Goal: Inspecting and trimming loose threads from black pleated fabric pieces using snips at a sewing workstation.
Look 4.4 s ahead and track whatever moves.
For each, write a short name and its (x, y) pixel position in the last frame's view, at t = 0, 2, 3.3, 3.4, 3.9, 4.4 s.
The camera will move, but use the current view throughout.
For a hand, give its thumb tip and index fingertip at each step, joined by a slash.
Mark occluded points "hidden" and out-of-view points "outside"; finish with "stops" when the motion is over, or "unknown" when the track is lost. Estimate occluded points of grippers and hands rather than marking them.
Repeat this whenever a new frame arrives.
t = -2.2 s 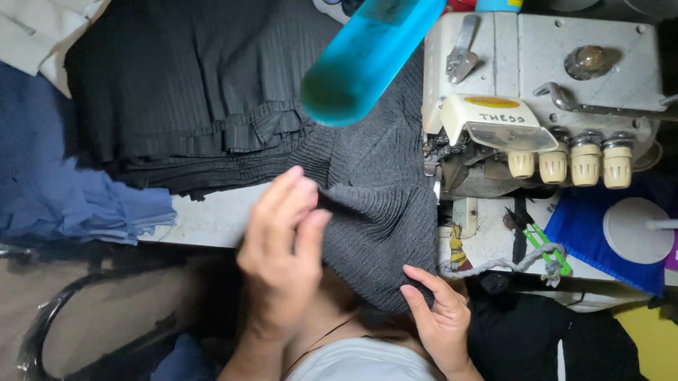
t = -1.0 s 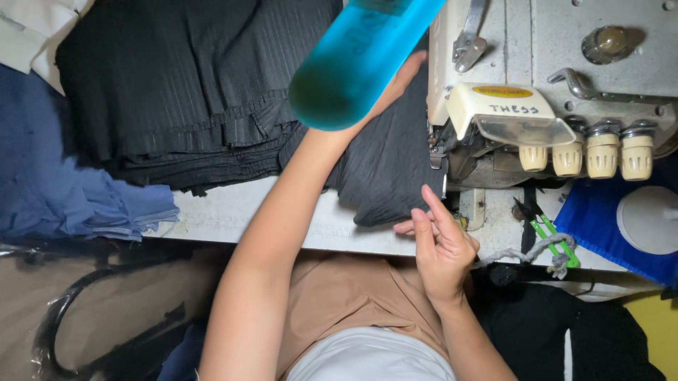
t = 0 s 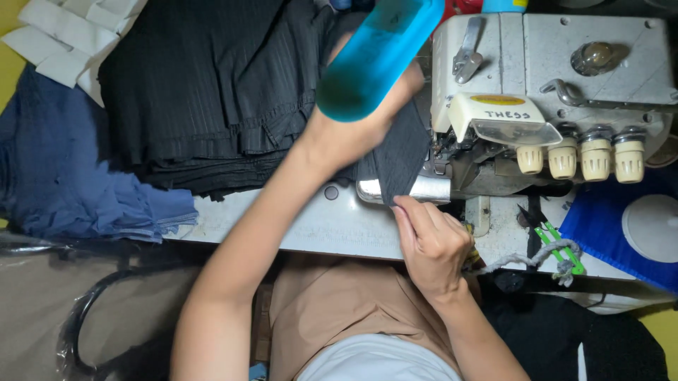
black pleated fabric piece: (397, 143) (320, 147) (386, 212) (387, 212) (385, 209) (381, 211)
left hand: (408, 83)/(420, 80) (127, 106)/(155, 73) (439, 174)/(436, 162) (436, 171)/(436, 159) (433, 168)/(426, 157) (429, 151)/(418, 153)
right hand: (398, 203)/(397, 202) (420, 224)/(423, 227) (476, 218)/(439, 217) (475, 218)/(438, 217) (436, 228)/(439, 220) (412, 233)/(425, 235)

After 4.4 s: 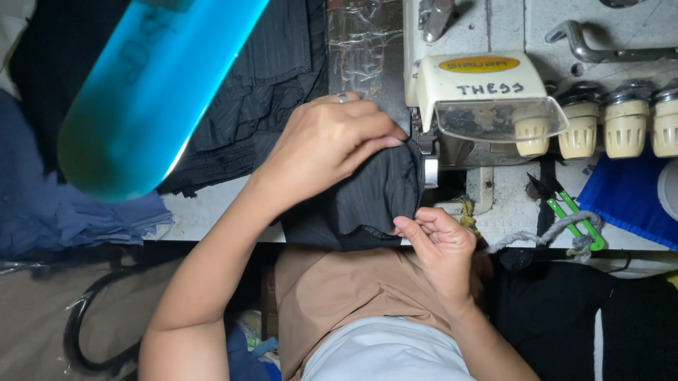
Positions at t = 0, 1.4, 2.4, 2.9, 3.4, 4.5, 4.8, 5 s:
black pleated fabric piece: (355, 206) (331, 178) (348, 186) (346, 185) (341, 191) (314, 211) (311, 219) (311, 220)
green thread snips: (567, 212) (567, 212) (567, 212) (567, 212) (567, 212) (519, 219) (415, 172) (395, 155)
left hand: (398, 138)/(388, 139) (394, 168)/(389, 134) (341, 94)/(323, 103) (334, 96)/(321, 108) (352, 98)/(326, 85) (292, 140)/(287, 149) (292, 157)/(285, 171) (297, 160)/(290, 170)
right hand: (399, 222)/(413, 223) (424, 190)/(420, 170) outside outside (625, 274)/outside (507, 239)/(515, 210) (412, 182)/(411, 154) (394, 162)/(392, 147)

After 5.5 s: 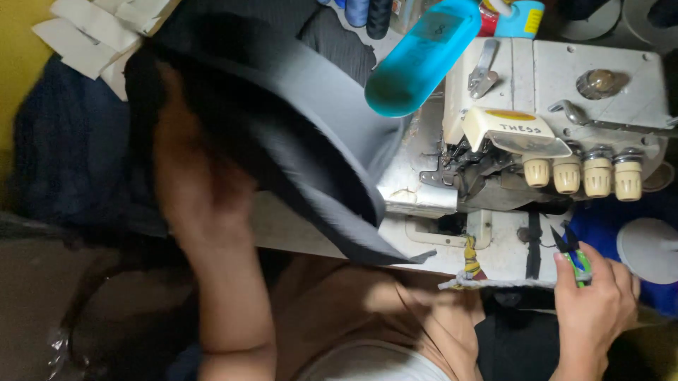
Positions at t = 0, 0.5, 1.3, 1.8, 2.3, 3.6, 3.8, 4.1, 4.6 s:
black pleated fabric piece: (291, 127) (278, 192) (380, 263) (409, 276) (415, 268) (396, 191) (403, 187) (415, 182) (406, 166)
left hand: (240, 112)/(225, 66) (355, 272)/(341, 232) (444, 169)/(425, 168) (445, 230)/(448, 194) (444, 209)/(447, 184) (431, 32)/(443, 9) (425, 136)/(424, 121) (410, 233)/(387, 247) (447, 233)/(441, 200)
right hand: (560, 257)/(581, 246) (481, 258)/(477, 253) (407, 287)/(405, 260) (415, 337)/(397, 318) (425, 326)/(418, 332) (453, 241)/(452, 258) (450, 254)/(445, 254) (456, 248)/(451, 242) (460, 261)/(474, 228)

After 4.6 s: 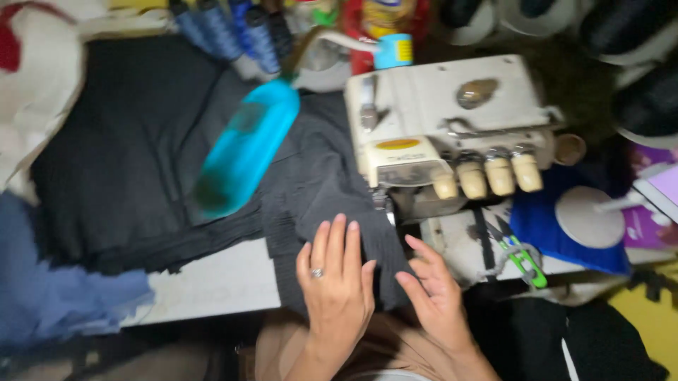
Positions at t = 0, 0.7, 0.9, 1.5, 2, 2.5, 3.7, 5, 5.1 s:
black pleated fabric piece: (323, 201) (342, 240) (345, 248) (335, 214) (345, 198) (324, 194) (323, 188) (333, 236) (337, 234)
left hand: (369, 260)/(356, 228) (359, 228)/(354, 191) (358, 200)/(350, 161) (339, 109)/(331, 102) (324, 63)/(316, 75) (314, 131)/(303, 116) (359, 239)/(376, 216) (301, 230)/(335, 212) (312, 224)/(349, 197)
right hand: (400, 277)/(406, 242) (386, 295)/(384, 275) (384, 289)/(385, 266) (373, 248)/(372, 230) (362, 244)/(362, 220) (319, 253)/(321, 229) (384, 255)/(381, 249) (375, 258)/(374, 247) (376, 257)/(373, 246)

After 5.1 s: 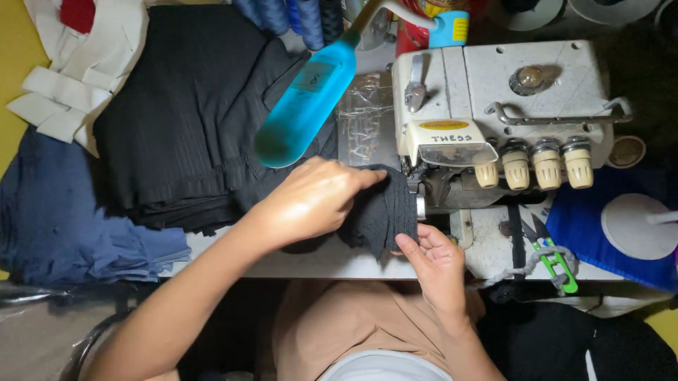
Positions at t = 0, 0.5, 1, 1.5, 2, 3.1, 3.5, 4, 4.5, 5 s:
black pleated fabric piece: (366, 212) (357, 217) (341, 212) (365, 227) (366, 228) (351, 225) (319, 213) (320, 217) (334, 197) (300, 191)
left hand: (343, 197)/(383, 175) (322, 208)/(364, 207) (343, 273)/(360, 270) (404, 180)/(394, 178) (397, 171)/(391, 169) (391, 176)/(373, 174) (385, 196)/(392, 182) (407, 228)/(415, 191) (397, 201)/(385, 171) (372, 152)/(367, 145)
right hand: (401, 239)/(399, 228) (404, 236)/(399, 228) (408, 234)/(403, 225) (426, 249)/(411, 234) (446, 241)/(412, 232) (390, 248)/(390, 265) (401, 255)/(398, 270) (421, 262)/(417, 272) (419, 216)/(413, 235) (527, 265)/(548, 245)

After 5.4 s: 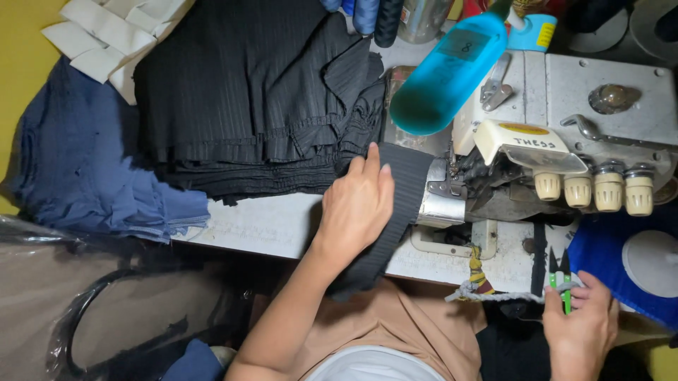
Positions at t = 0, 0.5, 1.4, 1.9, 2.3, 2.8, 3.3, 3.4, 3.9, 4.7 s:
black pleated fabric piece: (387, 217) (388, 226) (382, 208) (389, 343) (449, 340) (392, 313) (372, 332) (363, 333) (286, 329) (268, 81)
green thread snips: (559, 279) (538, 265) (538, 265) (563, 279) stops
left hand: (388, 169)/(374, 143) (387, 183)/(372, 150) (424, 230)/(391, 208) (377, 313)/(396, 294) outside (264, 331)/(284, 297) (253, 360)/(257, 353) (253, 378)/(249, 365) (69, 323)/(93, 280) (137, 147)/(159, 125)
right hand: (551, 290)/(580, 274) (550, 272)/(547, 246) (531, 269)/(543, 247) (416, 305)/(409, 291) (556, 242)/(548, 215) (502, 260)/(495, 251) (477, 278)/(467, 267) (463, 282)/(452, 266) (483, 305)/(446, 270) (399, 111)/(385, 105)

